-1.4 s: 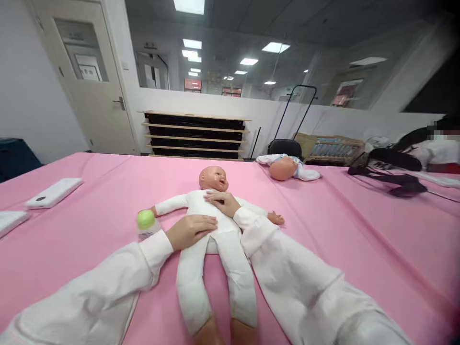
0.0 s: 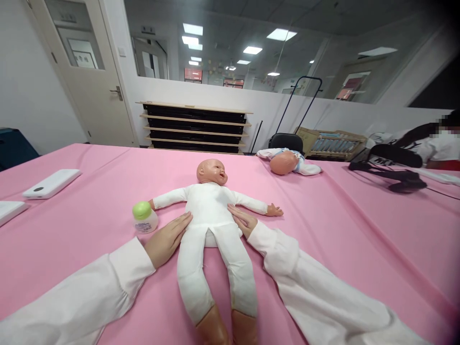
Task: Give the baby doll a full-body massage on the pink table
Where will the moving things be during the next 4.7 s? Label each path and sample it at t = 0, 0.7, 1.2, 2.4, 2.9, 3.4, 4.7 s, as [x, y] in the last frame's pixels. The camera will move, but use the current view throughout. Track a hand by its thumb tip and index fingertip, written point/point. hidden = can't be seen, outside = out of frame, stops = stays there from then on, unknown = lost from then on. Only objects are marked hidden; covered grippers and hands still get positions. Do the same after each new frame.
left hand: [187, 229]/[194, 214] [179, 247]/[191, 226] [178, 246]/[192, 226] [178, 247]/[191, 226] [179, 246]/[191, 227] [178, 248]/[191, 227] [196, 192]/[192, 188]
right hand: [231, 214]/[223, 205] [238, 233]/[241, 237] [237, 233]/[241, 237] [237, 233]/[241, 238] [238, 233]/[242, 238] [237, 232]/[241, 238] [225, 193]/[226, 192]

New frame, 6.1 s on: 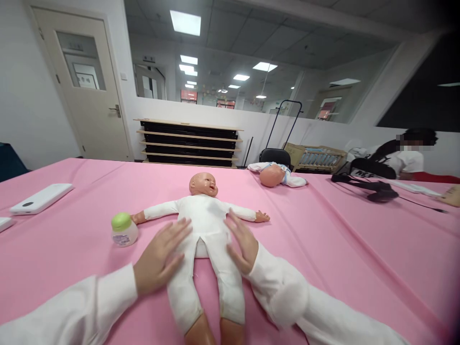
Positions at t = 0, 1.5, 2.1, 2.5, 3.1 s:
left hand: [181, 253]/[193, 229] [183, 306]/[198, 301] [186, 306]/[206, 289] [176, 295]/[195, 273] [184, 337]/[207, 332]
right hand: [228, 244]/[223, 220] [217, 337]/[197, 313] [220, 316]/[196, 289] [224, 288]/[211, 258] [227, 341]/[203, 313]

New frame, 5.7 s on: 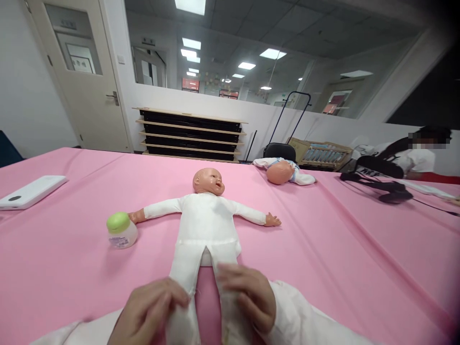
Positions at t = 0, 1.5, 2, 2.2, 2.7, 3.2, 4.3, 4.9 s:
baby doll with white cloth body: [207, 230] [207, 228] [207, 228] [207, 226] [208, 217] [206, 216] [207, 220] [208, 220]

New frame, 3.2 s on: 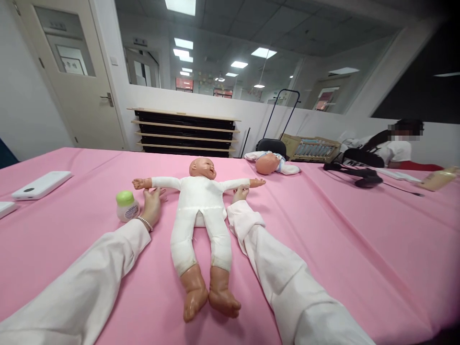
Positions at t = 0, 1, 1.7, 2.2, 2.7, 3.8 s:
baby doll with white cloth body: [201, 202] [202, 207] [203, 206] [203, 203] [200, 202] [200, 217]
left hand: [161, 187]/[155, 182] [182, 176]/[183, 170] [181, 176]/[181, 169] [176, 189]/[164, 173] [165, 211]/[174, 197] [183, 179]/[184, 175]
right hand: [241, 185]/[242, 182] [218, 177]/[219, 169] [219, 176]/[219, 169] [222, 191]/[229, 178] unknown

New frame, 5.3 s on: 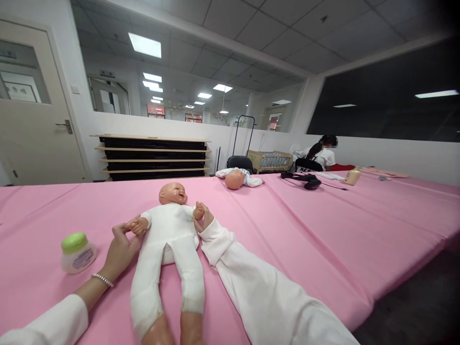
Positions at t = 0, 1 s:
left hand: [141, 232]/[130, 224] [152, 208]/[152, 201]

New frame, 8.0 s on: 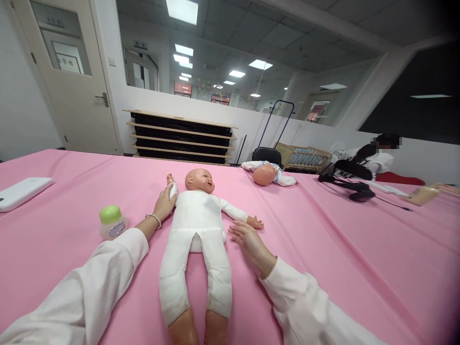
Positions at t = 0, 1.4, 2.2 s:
left hand: [176, 194]/[174, 184] [162, 228]/[169, 212] [162, 226]/[170, 211]

